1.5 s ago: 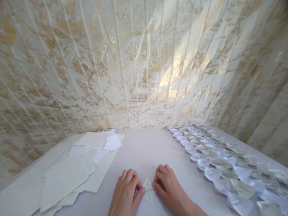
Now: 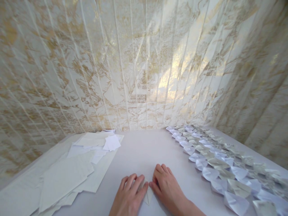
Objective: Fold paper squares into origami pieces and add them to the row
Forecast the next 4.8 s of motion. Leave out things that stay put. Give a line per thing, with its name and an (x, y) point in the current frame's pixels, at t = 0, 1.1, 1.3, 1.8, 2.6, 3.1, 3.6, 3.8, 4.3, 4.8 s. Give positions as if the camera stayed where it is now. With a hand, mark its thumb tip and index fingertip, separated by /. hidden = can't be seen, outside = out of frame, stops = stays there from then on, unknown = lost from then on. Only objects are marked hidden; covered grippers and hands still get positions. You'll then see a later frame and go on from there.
small folded white origami piece: (148, 194) (144, 192) (147, 194) (150, 182) (147, 187) (147, 187) (148, 188) (148, 188) (147, 189) (145, 184)
right hand: (153, 181)/(153, 185) (160, 186)/(147, 188) (158, 185)/(148, 189) (156, 185)/(153, 185) (156, 190)/(154, 194) (154, 185)/(154, 189) (158, 188)/(150, 184) (160, 189)/(147, 186) (153, 193)/(146, 188) (153, 187)/(147, 187)

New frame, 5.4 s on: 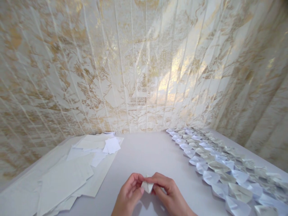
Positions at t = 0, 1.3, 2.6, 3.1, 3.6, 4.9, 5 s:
left hand: (146, 185)/(144, 182) (151, 192)/(148, 202) (145, 186)/(146, 182) (147, 184)/(146, 191) (146, 183)/(142, 178) (149, 185)/(152, 188) (148, 184)/(151, 186)
right hand: (152, 186)/(142, 186) (151, 182)/(154, 190) (151, 186)/(149, 182) (150, 184)/(153, 192) (151, 185)/(152, 179) (152, 188)/(152, 189) (151, 195)/(146, 189)

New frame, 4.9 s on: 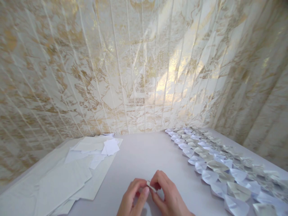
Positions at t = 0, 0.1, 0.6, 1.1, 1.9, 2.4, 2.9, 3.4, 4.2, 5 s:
left hand: (148, 186)/(151, 189) (147, 185)/(150, 187) (146, 182)/(147, 191) (149, 183)/(148, 199) (152, 189)/(150, 198) (147, 185)/(148, 192) (146, 191)/(147, 186) (143, 182)/(142, 188) (139, 179)/(137, 185) (145, 187)/(144, 195)
right hand: (151, 189)/(151, 190) (150, 196)/(145, 190) (151, 194)/(148, 193) (148, 189)/(152, 195) (151, 188)/(152, 187) (150, 182)/(149, 184) (149, 187)/(148, 193) (151, 183)/(150, 188) (149, 185)/(149, 179) (148, 187)/(150, 192)

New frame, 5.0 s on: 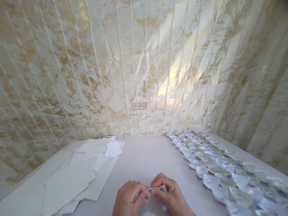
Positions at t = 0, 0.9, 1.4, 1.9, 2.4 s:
left hand: (147, 190)/(145, 198) (139, 195)/(146, 186) (141, 190)/(147, 185) (137, 191)/(146, 183) (139, 195)/(144, 183)
right hand: (150, 189)/(152, 195) (153, 183)/(150, 184) (159, 190)/(149, 180) (157, 190)/(149, 179) (157, 188)/(150, 179)

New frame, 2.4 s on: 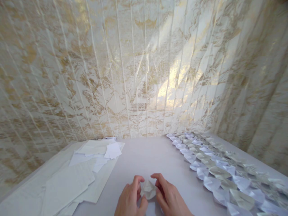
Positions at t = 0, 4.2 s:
small folded white origami piece: (148, 190) (162, 136)
off-white paper sheet with printed edge: (68, 188) (118, 189)
left hand: (138, 197)/(144, 185) (114, 172)/(112, 182)

